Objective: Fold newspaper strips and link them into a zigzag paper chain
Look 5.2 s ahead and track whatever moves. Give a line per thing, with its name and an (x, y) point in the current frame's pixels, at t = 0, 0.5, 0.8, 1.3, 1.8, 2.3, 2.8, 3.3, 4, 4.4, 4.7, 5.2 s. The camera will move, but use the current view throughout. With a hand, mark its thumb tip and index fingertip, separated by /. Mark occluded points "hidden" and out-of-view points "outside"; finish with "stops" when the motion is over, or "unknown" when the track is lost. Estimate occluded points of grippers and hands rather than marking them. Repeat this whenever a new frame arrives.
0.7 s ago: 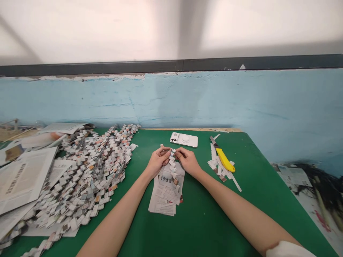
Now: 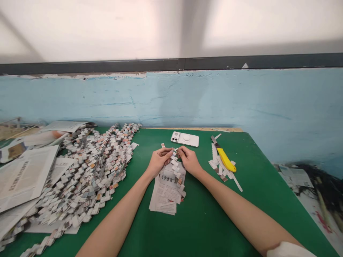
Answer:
short zigzag paper chain: (177, 171) (174, 169) (170, 171) (165, 173) (170, 171) (168, 170) (174, 170) (173, 168) (176, 168) (176, 168) (175, 169) (172, 170)

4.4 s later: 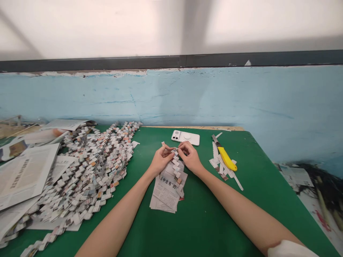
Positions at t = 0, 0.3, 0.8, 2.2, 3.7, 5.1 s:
short zigzag paper chain: (176, 167) (176, 167) (173, 169) (165, 171) (165, 171) (162, 174)
right hand: (178, 149)/(180, 153) (178, 149)/(180, 152) (177, 150)/(179, 154) (175, 153)/(180, 160) (175, 152)/(173, 148) (175, 150)/(179, 157)

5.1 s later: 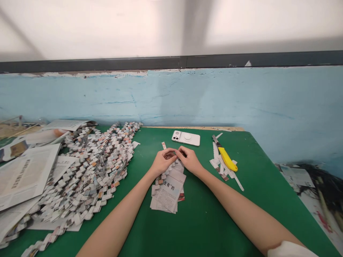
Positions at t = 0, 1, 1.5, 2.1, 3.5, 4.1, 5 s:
short zigzag paper chain: (162, 174) (163, 171) (160, 161) (160, 161) (161, 163) (161, 163) (164, 169)
newspaper piece with bold headline: (170, 186) (170, 186) (170, 186) (169, 183) (173, 178) (175, 178) (174, 156)
left hand: (178, 156)/(178, 152) (175, 153)/(171, 148) (163, 144)/(161, 143) (161, 143)/(159, 144) (161, 143)/(160, 144) (161, 143)/(160, 143) (169, 147)/(164, 142)
right hand: (176, 151)/(180, 158) (176, 151)/(182, 160) (173, 154)/(176, 156) (166, 169)/(172, 158) (170, 161)/(173, 161) (170, 161)/(172, 161) (185, 144)/(187, 144)

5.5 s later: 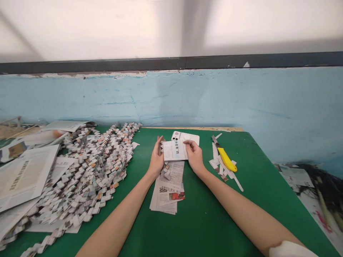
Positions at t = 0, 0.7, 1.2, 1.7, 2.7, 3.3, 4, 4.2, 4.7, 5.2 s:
left hand: (169, 148)/(163, 136) (166, 146)/(167, 144) (167, 147)/(165, 143) (167, 147)/(164, 142) (173, 150)/(172, 147) (175, 151)/(172, 148) (174, 151)/(172, 148) (174, 150)/(172, 148) (174, 152)/(173, 148) (173, 150)/(170, 154)
right hand: (187, 144)/(184, 144) (183, 145)/(182, 139) (184, 144)/(186, 137) (180, 146)/(179, 152) (188, 144)/(183, 142) (184, 144)/(186, 140) stops

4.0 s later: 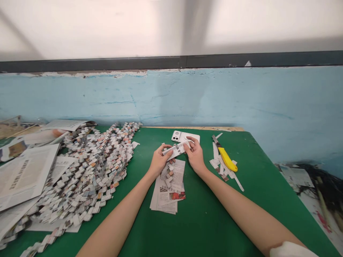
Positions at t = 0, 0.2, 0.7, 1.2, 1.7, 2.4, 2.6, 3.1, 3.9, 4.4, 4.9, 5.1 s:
left hand: (174, 150)/(173, 148) (174, 150)/(173, 148) (175, 151)/(173, 148) (173, 149)/(171, 154) (176, 153)/(171, 157) (172, 149)/(173, 152) (171, 148)/(174, 150) (169, 146)/(171, 147) (171, 152)/(174, 149) (173, 150)/(174, 147) (168, 151)/(173, 155) (169, 147)/(176, 149)
right hand: (184, 144)/(187, 138) (185, 144)/(186, 138) (184, 144)/(186, 139) (185, 144)/(188, 138) (177, 151)/(176, 152) (185, 144)/(183, 145) (186, 143)/(183, 144) (187, 142)/(184, 145) (188, 145)/(188, 146) (188, 145)/(188, 146) (188, 146)/(188, 148) (187, 147)/(187, 150)

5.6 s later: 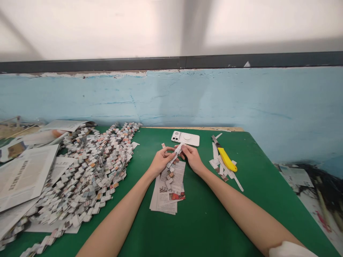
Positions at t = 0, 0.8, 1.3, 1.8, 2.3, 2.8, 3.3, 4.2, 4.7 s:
newspaper piece with bold headline: (175, 155) (176, 152) (179, 150) (183, 150) (182, 150) (179, 151) stops
left hand: (176, 153)/(176, 152) (176, 152)/(177, 156) (177, 152)/(178, 158) (177, 154)/(177, 163) (176, 151)/(174, 162) (178, 155)/(172, 142) (173, 150)/(175, 152) stops
right hand: (182, 145)/(176, 149) (180, 148)/(174, 150) (186, 143)/(180, 146) (176, 150)/(174, 153) (191, 141)/(186, 144) (190, 141)/(185, 142) (189, 141)/(183, 146) (182, 145)/(181, 148) (186, 146)/(184, 146)

